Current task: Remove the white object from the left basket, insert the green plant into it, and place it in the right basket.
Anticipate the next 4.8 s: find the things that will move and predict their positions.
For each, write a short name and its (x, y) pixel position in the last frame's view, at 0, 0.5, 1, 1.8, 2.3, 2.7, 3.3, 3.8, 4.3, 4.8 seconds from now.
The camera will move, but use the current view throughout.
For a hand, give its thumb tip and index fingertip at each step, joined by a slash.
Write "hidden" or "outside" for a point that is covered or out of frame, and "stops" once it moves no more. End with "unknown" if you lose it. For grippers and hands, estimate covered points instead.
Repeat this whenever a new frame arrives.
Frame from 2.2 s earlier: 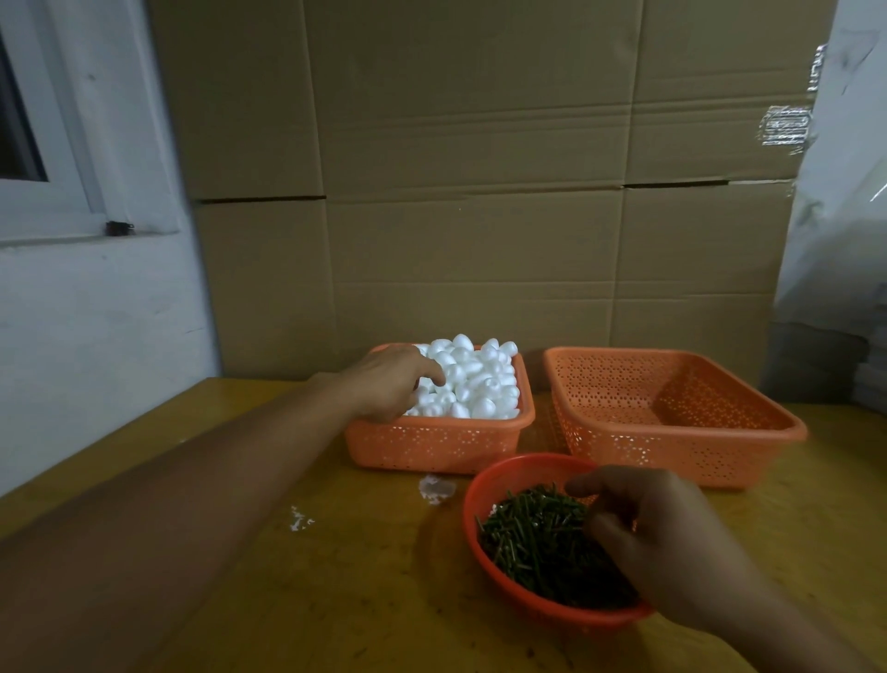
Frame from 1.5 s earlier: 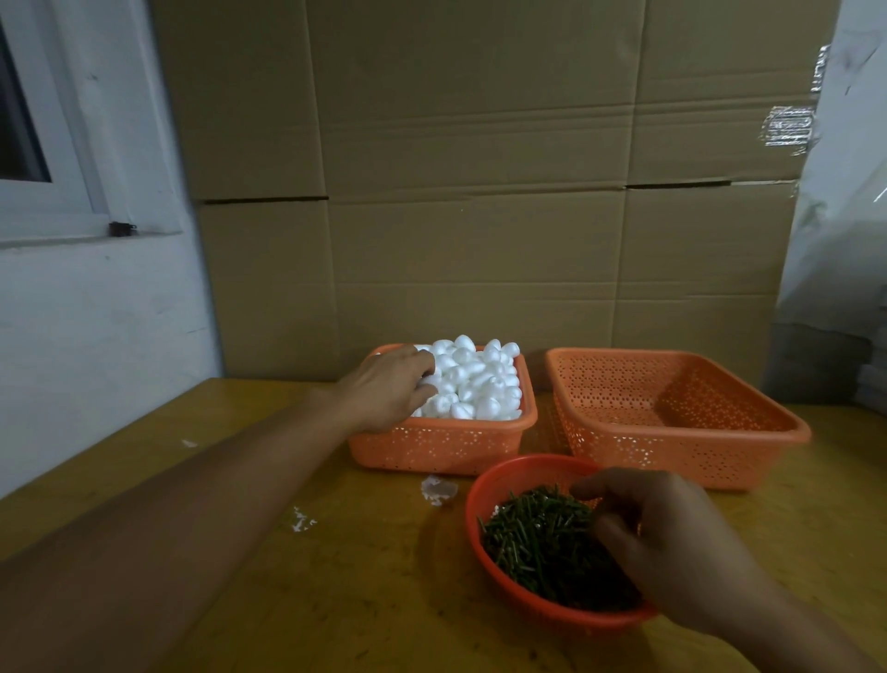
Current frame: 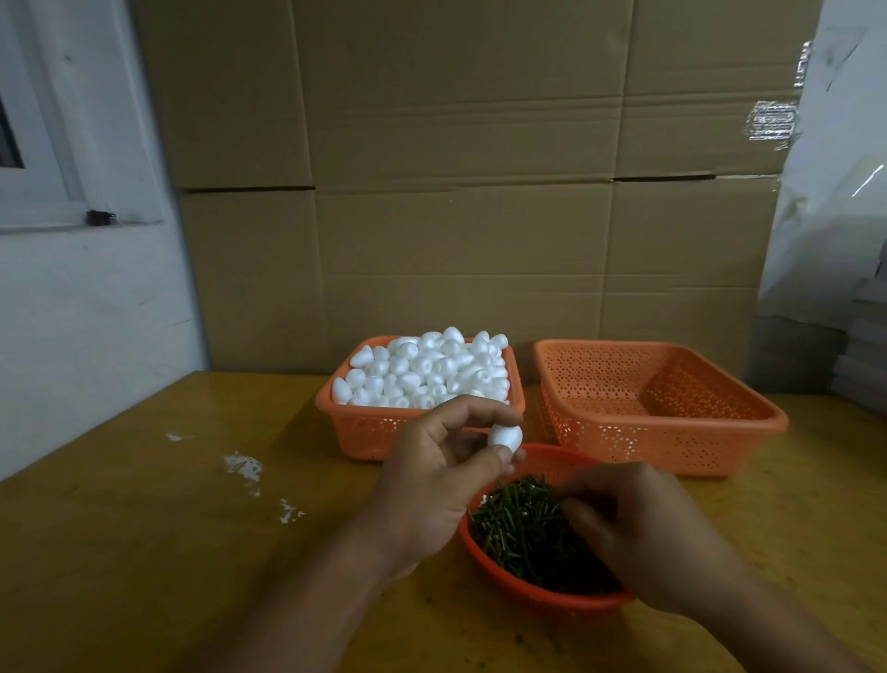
white foam bud: (504, 438) (505, 437) (489, 435) (486, 436) (494, 443) (499, 448) (504, 455) (519, 434) stops
short green stem: hidden hidden hidden (538, 470) (523, 444) (522, 449) (519, 459) hidden hidden hidden
left hand: (512, 449)/(521, 423) (496, 426)/(523, 417) (480, 408)/(518, 425) (480, 404)/(517, 427) (495, 405)/(502, 450) (500, 408)/(510, 457) (508, 413)/(517, 460) (530, 453)/(542, 439) (530, 447)/(533, 439) (530, 450)/(538, 446)
right hand: (567, 506)/(548, 500) (531, 531)/(542, 519) (545, 537)/(551, 538) (543, 461)/(557, 485) (548, 455)/(547, 460) (545, 459)/(538, 457) (521, 478)/(526, 468) (532, 466)/(530, 463) (528, 467)/(528, 481) (529, 469)/(523, 479)

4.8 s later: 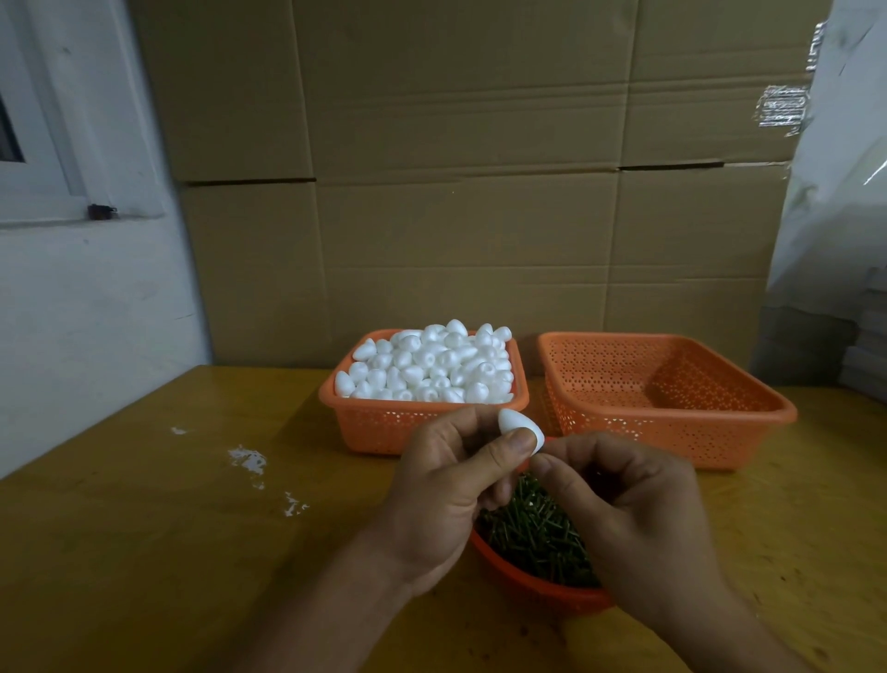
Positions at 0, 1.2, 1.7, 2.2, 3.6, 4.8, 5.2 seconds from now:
white foam bud: (521, 429) (599, 377) (605, 401) stops
white foam bud: hidden hidden hidden hidden (485, 360) (510, 425) (505, 424)
left hand: (534, 443)/(543, 438) (529, 450)/(483, 486) (536, 458)/(518, 472) (528, 443)/(491, 493) (487, 365)/(483, 362) (530, 438)/(527, 420) (496, 416)/(519, 399)
right hand: (533, 461)/(527, 472) (600, 380)/(632, 401) (604, 397)/(627, 390) (606, 360)/(588, 348) (545, 475)/(537, 443) (528, 529)/(545, 521) (536, 527)/(548, 528)

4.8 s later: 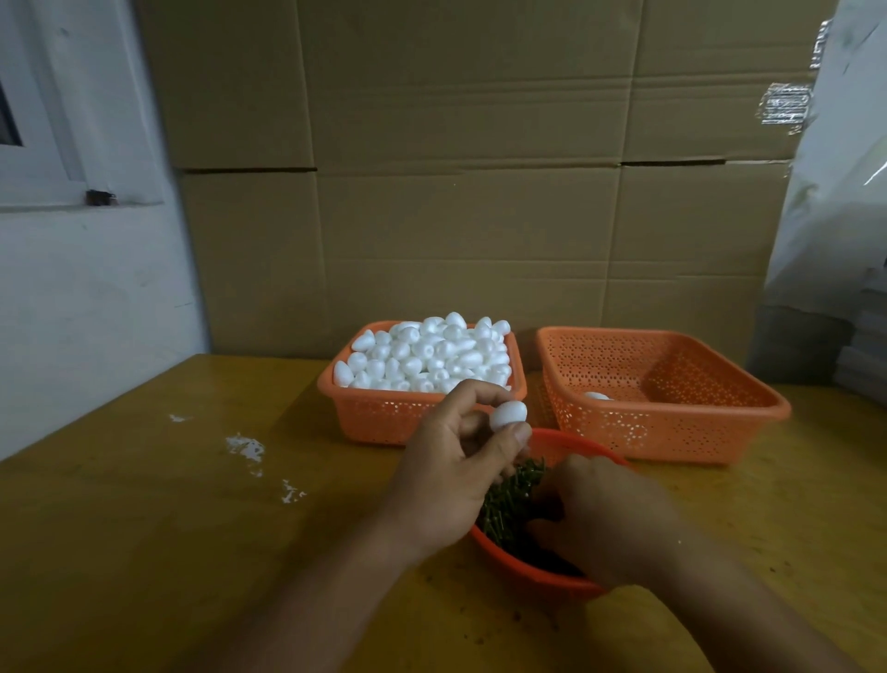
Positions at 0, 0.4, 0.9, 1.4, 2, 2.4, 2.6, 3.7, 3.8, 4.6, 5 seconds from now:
white foam bud: (507, 415) (507, 415) (503, 424) (496, 420) (501, 433) (504, 440) (509, 443) (517, 417) (516, 416) (531, 392) (607, 362)
left hand: (527, 428)/(524, 410) (494, 406)/(517, 390) (497, 404)/(506, 424) (492, 390)/(506, 425) (503, 396)/(506, 440) (508, 401)/(509, 443) (514, 407)/(512, 438) (522, 415)/(534, 428) (522, 415)/(530, 426) (530, 420)/(536, 407) (543, 450)/(518, 473)
right hand: (523, 518)/(540, 511) (531, 516)/(543, 518) (534, 498)/(549, 503) (521, 465)/(533, 462) (527, 450)/(525, 447) (526, 453)/(525, 442) (521, 458)/(519, 455) (522, 445)/(523, 457) (521, 446)/(523, 456) (544, 423)/(545, 429) (604, 368)/(624, 384)

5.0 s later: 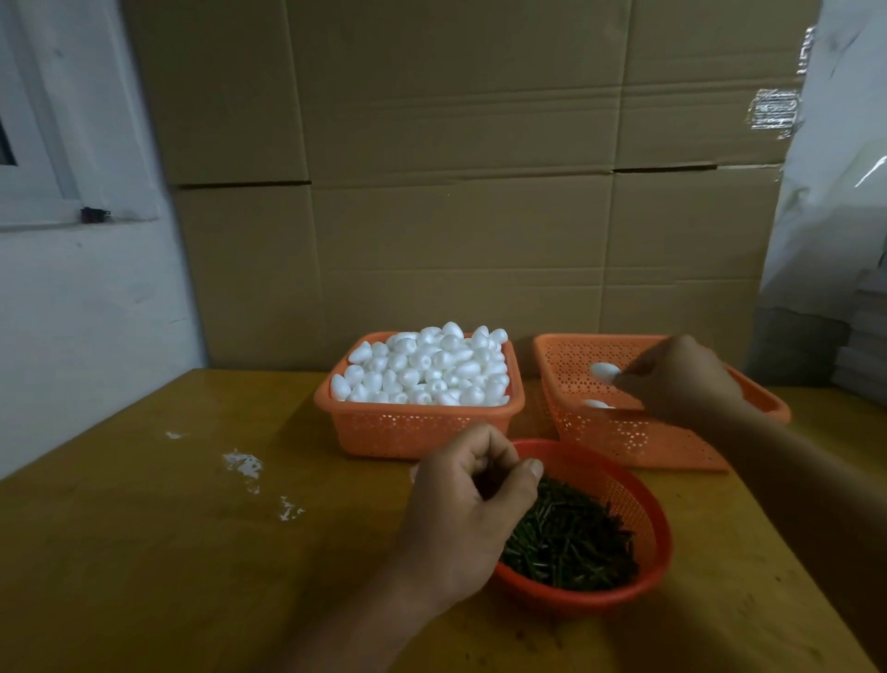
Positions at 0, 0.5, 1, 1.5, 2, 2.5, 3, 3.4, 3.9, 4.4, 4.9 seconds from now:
white foam bud: (604, 372) (607, 391) (609, 404) stops
white foam bud: hidden hidden hidden hidden hidden hidden hidden (462, 350) (480, 390) (499, 447) (521, 454)
left hand: (542, 463)/(518, 487) (546, 463)/(513, 488) (539, 464)/(508, 487) (512, 445)/(501, 458) (420, 356)/(424, 340) (413, 366)/(430, 351) (420, 360)/(426, 355) (469, 359)/(457, 352) (485, 405)/(489, 379) (512, 458)/(513, 439) (522, 441)/(535, 437)
right hand: (603, 376)/(623, 391) (607, 397)/(638, 403) (625, 370)/(631, 391) (622, 418)/(588, 406) (561, 480)/(538, 450) (567, 479)/(543, 446) (557, 481)/(541, 447) (555, 481)/(538, 447) (554, 489)/(536, 459) (551, 507)/(538, 500) (528, 532)/(540, 526)

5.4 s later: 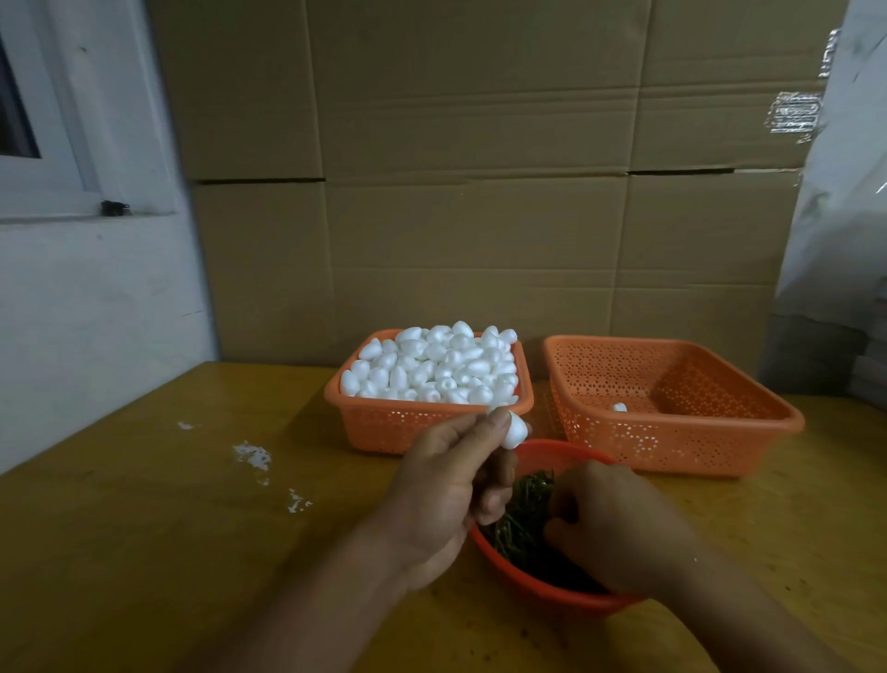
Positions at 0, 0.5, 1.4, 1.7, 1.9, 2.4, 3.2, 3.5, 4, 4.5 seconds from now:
white foam bud: (513, 430) (495, 429) (506, 443) (511, 447) (520, 451) (524, 437) (520, 437) (520, 436) (593, 362) (608, 386)
short green stem: hidden (548, 452) (522, 454) (526, 460) hidden hidden hidden hidden hidden hidden
left hand: (512, 422)/(530, 441) (495, 407)/(509, 443) (510, 410)/(516, 451) (525, 415)/(519, 452) (531, 433)/(522, 456) (539, 434)/(542, 453) (535, 432)/(535, 467) (535, 433)/(537, 461) (518, 437)/(516, 476) (524, 437)/(521, 494)
right hand: (542, 518)/(552, 517) (561, 457)/(571, 468) (530, 475)/(531, 470) (526, 477)/(531, 476) (524, 477)/(526, 479) (530, 474)/(532, 483) (527, 472)/(535, 494) (529, 472)/(534, 492) (605, 374)/(608, 389) (596, 386)/(638, 407)

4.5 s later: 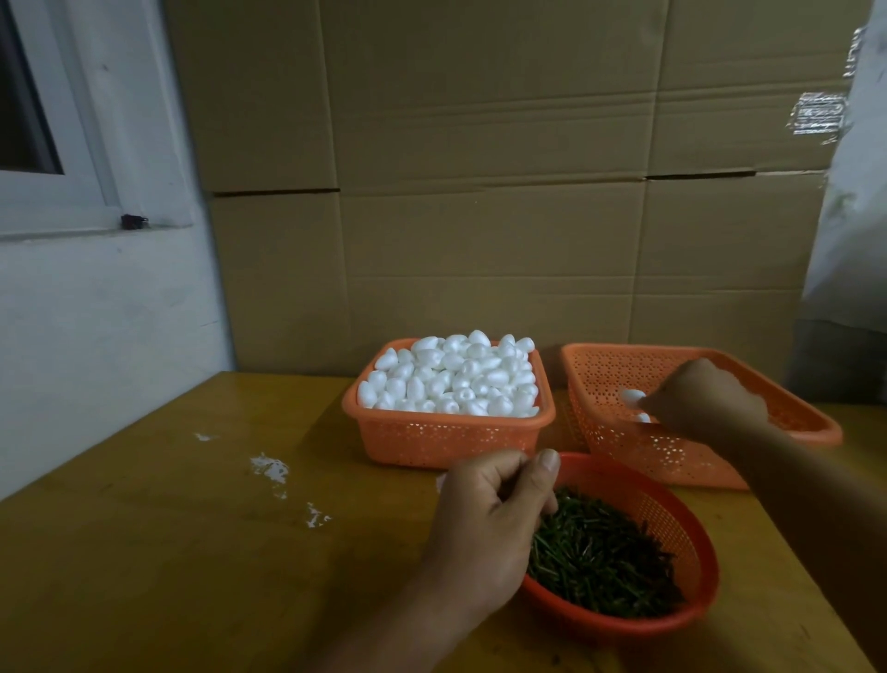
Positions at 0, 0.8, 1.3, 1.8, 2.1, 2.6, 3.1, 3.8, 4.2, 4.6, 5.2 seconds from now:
white foam bud: (632, 397) (611, 415) hidden hidden hidden hidden hidden hidden hidden hidden hidden
white foam bud: hidden hidden hidden hidden hidden (418, 362) (533, 432) (562, 466) (546, 449) (538, 456) (531, 456)
left hand: (555, 455)/(552, 513) (558, 459)/(539, 511) (439, 393)/(462, 389) (388, 376)/(377, 388) (380, 376)/(376, 382) (428, 374)/(420, 357) (544, 441)/(560, 414) (587, 488)/(588, 457) (539, 443)/(558, 418) (532, 437)/(548, 449) (525, 438)/(553, 436)
right hand: (620, 396)/(664, 418) (663, 392)/(659, 417) (615, 468)/(592, 458) (606, 478)/(588, 468) (603, 481)/(588, 470) (599, 484)/(585, 477) (590, 513)/(572, 496) (543, 549)/(550, 527) (561, 539)/(574, 541) (569, 539)/(588, 540) (580, 497)/(562, 505)

